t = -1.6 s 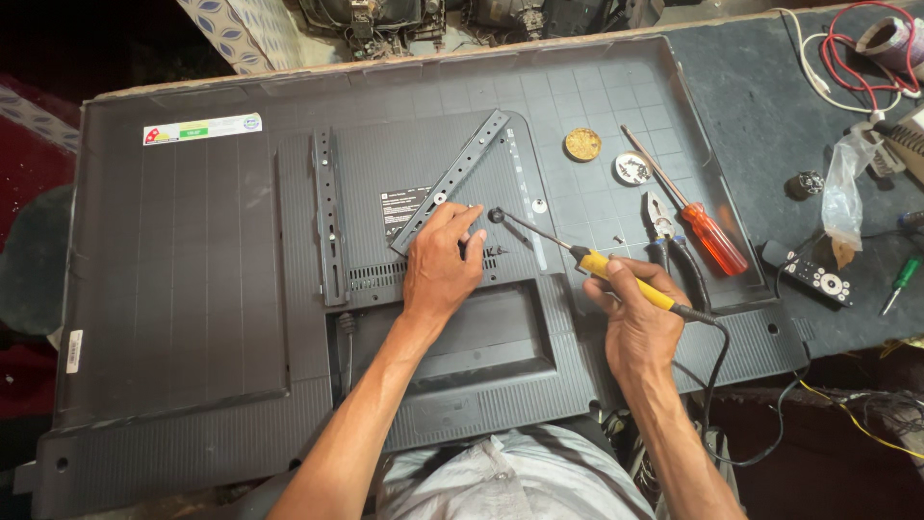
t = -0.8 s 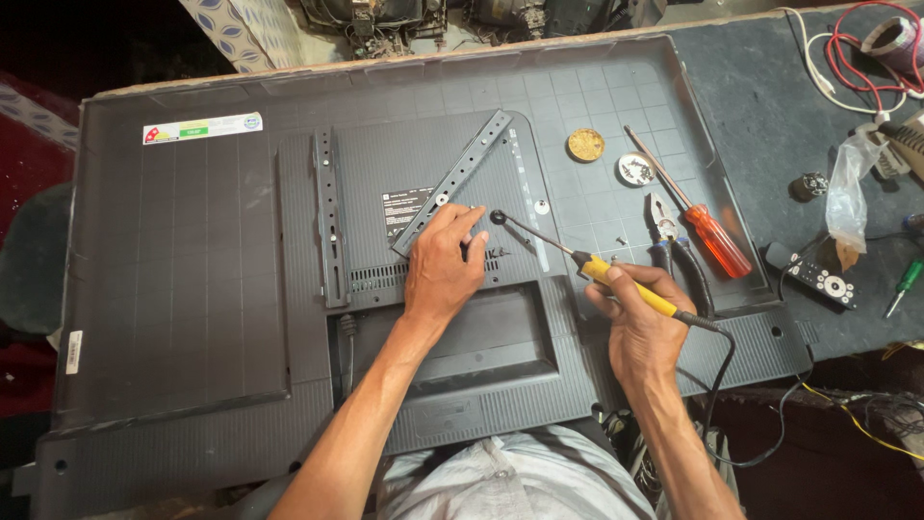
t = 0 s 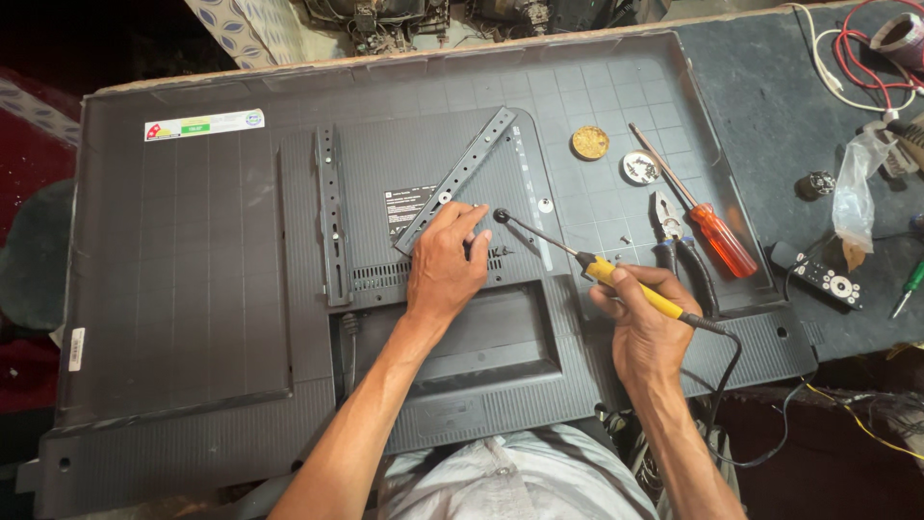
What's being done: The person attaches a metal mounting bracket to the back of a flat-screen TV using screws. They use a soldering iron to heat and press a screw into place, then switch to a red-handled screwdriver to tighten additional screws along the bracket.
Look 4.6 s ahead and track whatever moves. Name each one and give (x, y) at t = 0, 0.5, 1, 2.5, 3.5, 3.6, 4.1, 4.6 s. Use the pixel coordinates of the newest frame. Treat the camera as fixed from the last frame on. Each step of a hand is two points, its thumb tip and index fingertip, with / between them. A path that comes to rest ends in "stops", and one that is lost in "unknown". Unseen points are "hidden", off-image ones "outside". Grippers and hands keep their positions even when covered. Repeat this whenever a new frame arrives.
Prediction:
right hand: (622, 274)/(624, 267) (625, 272)/(625, 267) (636, 264)/(635, 262) (641, 256)/(640, 256) (633, 256)/(633, 254) (633, 256)/(634, 254) (643, 261)/(644, 263) (637, 257)/(637, 256)

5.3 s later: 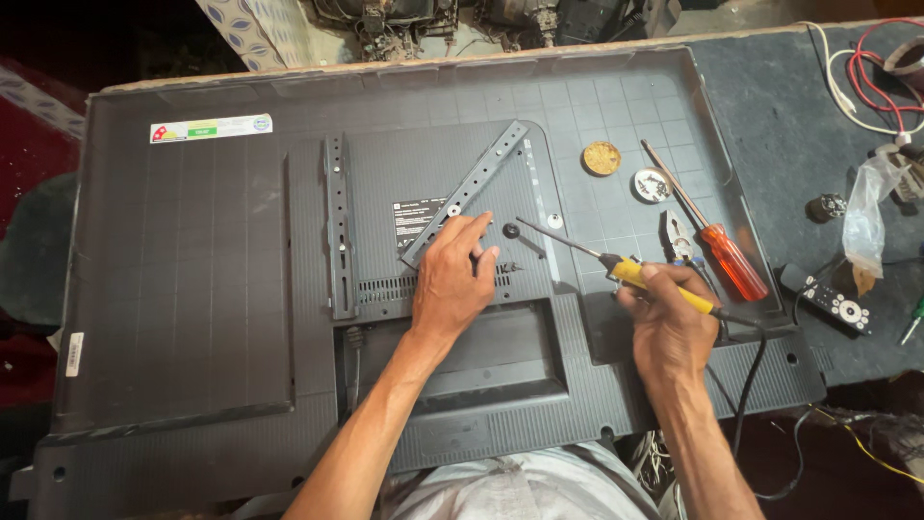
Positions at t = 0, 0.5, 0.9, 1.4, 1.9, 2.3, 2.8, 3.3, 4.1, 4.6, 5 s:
yellow-handled soldering iron: (627, 270) (632, 218) (625, 199) (622, 186) (615, 182) (623, 180) (625, 185) (627, 187) (634, 194) (632, 190) (630, 186)
left hand: (494, 251)/(490, 213) (492, 253)/(481, 205) (491, 257)/(476, 204) stops
right hand: (653, 270)/(653, 272) (666, 206)/(656, 208) (653, 179)/(642, 183) (643, 165)/(637, 169) (629, 158)/(622, 165) (647, 159)/(636, 164) (648, 165)/(636, 171) (650, 166)/(640, 170) (664, 176)/(650, 179) (660, 172)/(650, 175) (661, 166)/(648, 170)

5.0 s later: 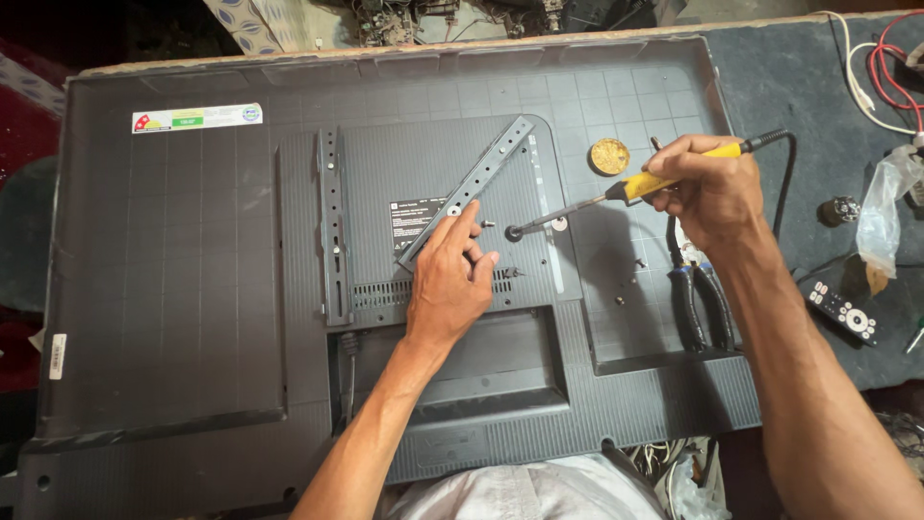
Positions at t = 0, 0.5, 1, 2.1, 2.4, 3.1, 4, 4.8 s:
yellow-handled soldering iron: (637, 185) (626, 180) (580, 173) (573, 168) (577, 169) (565, 173) (555, 171) outside
right hand: (670, 165)/(656, 168) (638, 158)/(636, 159) (565, 171)/(569, 167) (543, 162)/(554, 158) (561, 166)/(570, 164) (541, 181)/(554, 177) (525, 180)/(555, 173) outside

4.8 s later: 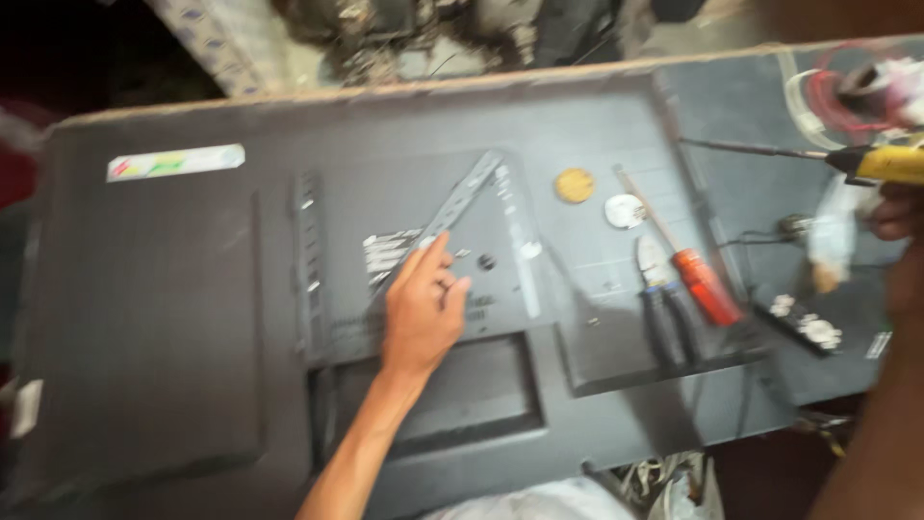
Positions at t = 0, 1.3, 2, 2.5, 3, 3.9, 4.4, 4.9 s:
yellow-handled soldering iron: (881, 163) (757, 182) stops
perforated metal mounting bracket: (446, 220) (439, 227) (446, 218) (441, 218) (438, 227) (464, 244) (479, 241) (481, 242)
silver flat washer: (429, 241) (425, 246) hidden hidden (424, 250) (466, 263) (483, 262) (486, 262)
bunch of small black screws: (481, 300) (481, 300) (475, 304) hidden hidden (729, 212) stops
left hand: (462, 283)/(446, 235) (417, 280)/(410, 246) (458, 271)/(466, 258) (445, 270)/(448, 259) (411, 272)/(413, 263) (443, 268)/(447, 267) (459, 275)/(464, 276) (468, 280)/(474, 280)
right hand: (904, 154)/(873, 163) (614, 241)/(604, 237) (489, 345)/(472, 308) (531, 290)/(519, 274) (742, 203)/(736, 188) (468, 310)/(478, 288) (498, 309)/(498, 283) (502, 309)/(502, 285)

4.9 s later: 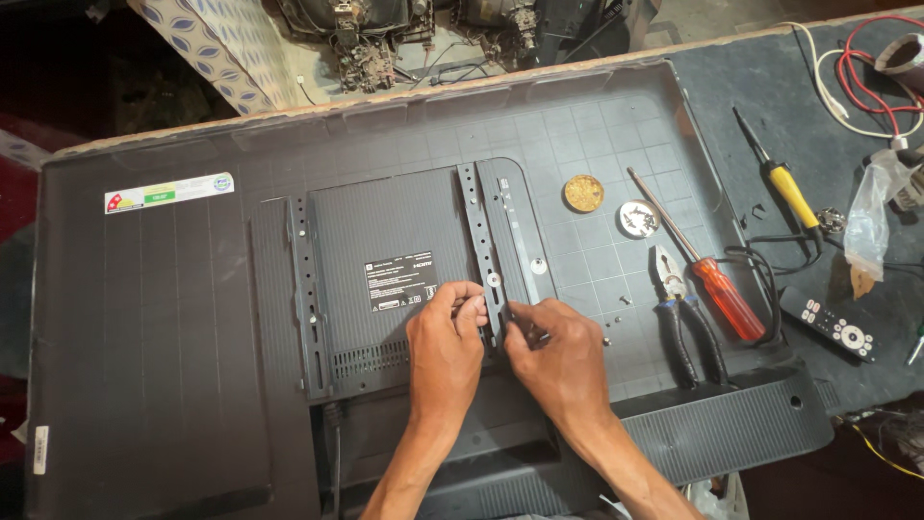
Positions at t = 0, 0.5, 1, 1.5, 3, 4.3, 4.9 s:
silver mounting screw: hidden hidden hidden hidden (508, 318) (499, 278) (499, 277)
silver flat washer: (492, 279) (493, 286) (500, 299) (496, 293) (510, 322) hidden hidden
left hand: (475, 296)/(481, 295) (476, 296)/(482, 295) (481, 299)/(484, 293) (491, 289)/(477, 255) (505, 323)/(502, 309) (518, 318)/(477, 256) (519, 311)/(487, 264)
right hand: (511, 325)/(511, 299) (500, 308)/(495, 289) (506, 309)/(507, 283) (507, 308)/(506, 292) (514, 333)/(513, 313) (516, 278)/(504, 267) (516, 272)/(503, 267)

